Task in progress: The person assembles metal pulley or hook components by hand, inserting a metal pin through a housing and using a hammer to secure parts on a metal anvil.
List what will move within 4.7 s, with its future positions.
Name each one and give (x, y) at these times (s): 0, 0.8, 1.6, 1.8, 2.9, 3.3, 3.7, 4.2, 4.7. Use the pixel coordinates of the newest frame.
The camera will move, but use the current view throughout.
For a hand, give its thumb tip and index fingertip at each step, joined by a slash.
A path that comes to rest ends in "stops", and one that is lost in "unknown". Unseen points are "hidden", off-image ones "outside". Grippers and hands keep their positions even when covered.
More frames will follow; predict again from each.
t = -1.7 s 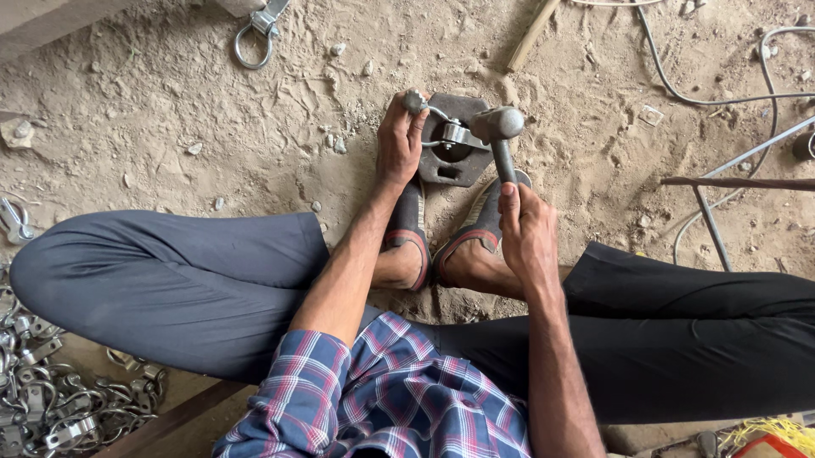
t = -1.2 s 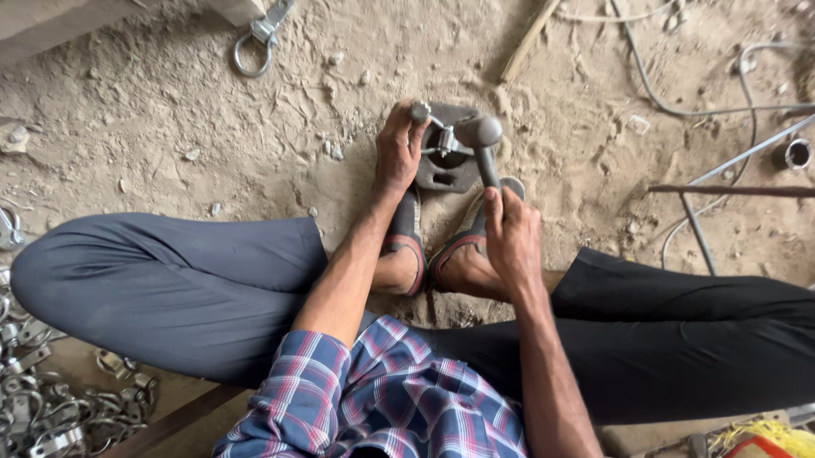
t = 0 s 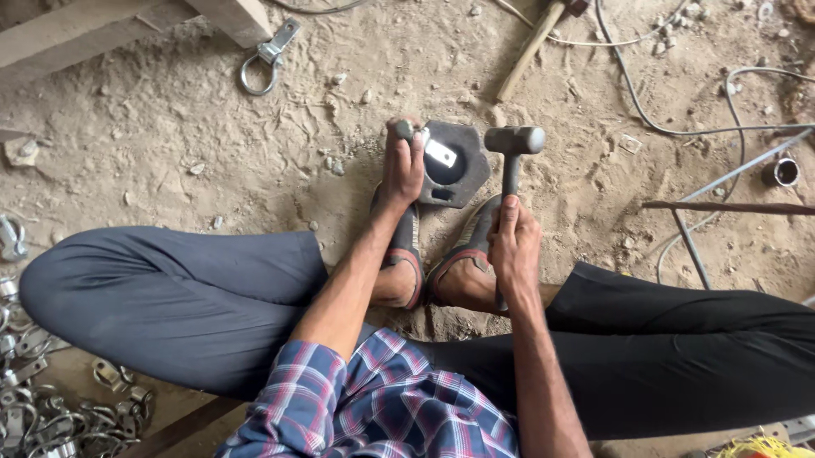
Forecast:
steel hammer with grey handle: (512, 165) (517, 165) (527, 158) (512, 158) (441, 150) (450, 148) (456, 151) (460, 149) (502, 137)
short steel punch: (404, 132) (442, 165) (418, 156) (401, 140) (373, 119) (384, 114) (387, 122) (414, 142) (407, 133)
silver shackle with flat bracket: (433, 149) (458, 169) (451, 162) (449, 161) (435, 157) (435, 157) (435, 157) (443, 168) (455, 159)
left hand: (419, 137)/(418, 125) (443, 174)/(450, 151) (431, 146)/(427, 139) (418, 133)/(415, 129) (388, 111)/(387, 118) (407, 121)/(383, 100) (402, 116)/(399, 111) (429, 133)/(417, 130) (419, 135)/(416, 122)
right hand: (512, 199)/(496, 227) (518, 195)/(495, 227) (527, 190)/(506, 222) (514, 189)/(497, 221) (448, 175)/(446, 210) (458, 174)/(450, 210) (460, 171)/(454, 207) (464, 171)/(455, 206) (505, 161)/(485, 194)

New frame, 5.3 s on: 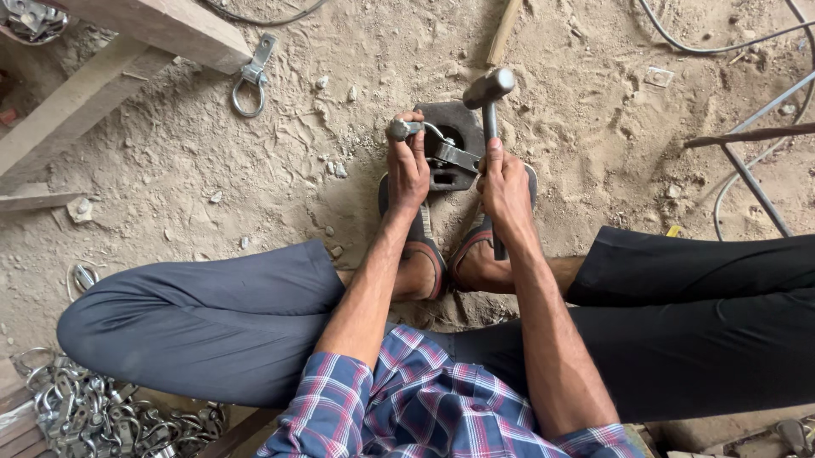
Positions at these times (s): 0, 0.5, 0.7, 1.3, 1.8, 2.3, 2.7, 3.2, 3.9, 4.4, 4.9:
steel hammer with grey handle: (490, 117) (494, 116) (491, 116) (481, 122) (457, 134) (479, 127) (460, 145) (508, 152) (501, 151) stops
short steel punch: (404, 129) (408, 127) (408, 128) (411, 129) (419, 124) (428, 122) (428, 127) (399, 129) (421, 131) (401, 126) (406, 127)
right hand: (496, 141)/(484, 177) (501, 141)/(486, 175) (498, 141)/(484, 177) (490, 155)/(484, 190) (472, 170)/(476, 198) (473, 188)/(474, 191) (469, 184)/(473, 210) (513, 193)/(500, 222) (506, 194)/(495, 222) stops

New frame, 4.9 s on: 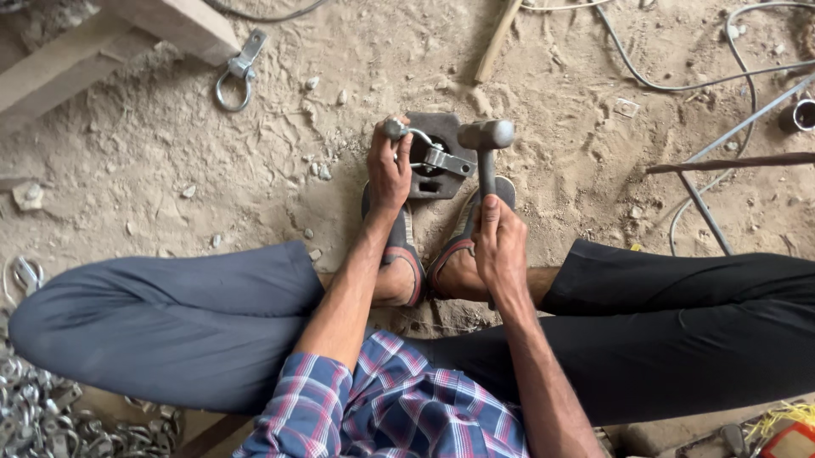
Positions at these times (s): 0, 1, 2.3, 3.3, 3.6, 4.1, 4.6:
steel hammer with grey handle: (486, 159) (487, 156) (440, 172) (469, 163) (470, 163) (459, 150) (464, 152)
short steel punch: (395, 131) (398, 126) (405, 129) (378, 130) (396, 130) (406, 128) (395, 125)
silver shackle with flat bracket: (436, 156) (436, 153) (414, 155) (430, 153) stops
right hand: (490, 198)/(477, 229) (494, 194)/(480, 226) (456, 208)/(459, 232) (480, 202)/(472, 234) (479, 200)/(472, 232) (463, 197)/(472, 211) (478, 191)/(474, 224)

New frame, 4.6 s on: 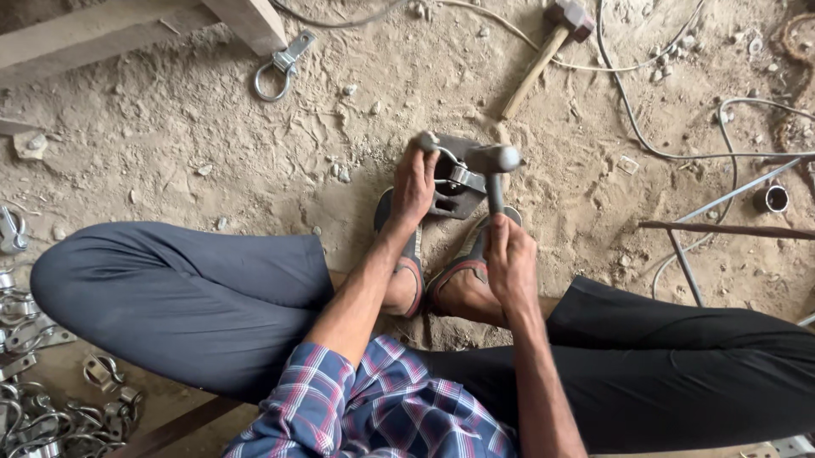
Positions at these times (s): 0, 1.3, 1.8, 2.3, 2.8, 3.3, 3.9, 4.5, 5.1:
steel hammer with grey handle: (493, 179) (506, 183) (504, 183) (506, 183) (504, 181) (509, 180) (510, 180) (505, 180) (499, 170)
short steel punch: (425, 142) (408, 120) (408, 122) (408, 121) (442, 135) (438, 133) (435, 132) (439, 135) (446, 141)
left hand: (433, 153)/(432, 142) (419, 128)/(416, 112) (419, 129)/(413, 112) (422, 131)/(416, 115) (448, 144)/(456, 136) (444, 143)/(449, 134) (443, 142)/(450, 136) (446, 145)/(451, 138) (449, 147)/(450, 135)
right hand: (501, 217)/(489, 248) (513, 212)/(497, 245) (513, 212)/(498, 245) (514, 212)/(497, 245) (512, 211)/(496, 245) (517, 211)/(499, 244) (518, 211)/(499, 245) (513, 214)/(496, 245) (504, 210)/(493, 228)

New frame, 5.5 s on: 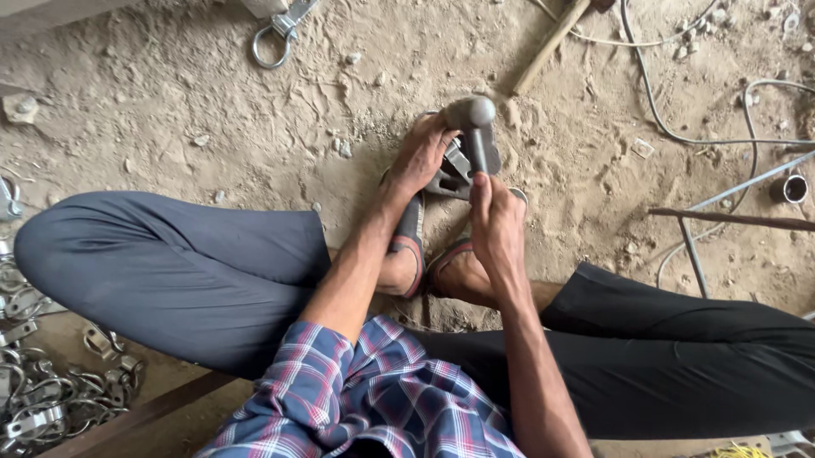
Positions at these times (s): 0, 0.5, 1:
steel hammer with grey handle: (474, 137) (549, 164) (539, 161)
left hand: (454, 128)/(456, 120) (442, 113)/(449, 106) (444, 118)/(453, 111)
right hand: (485, 177)/(470, 202) (552, 199)/(521, 229) (542, 200)/(514, 231)

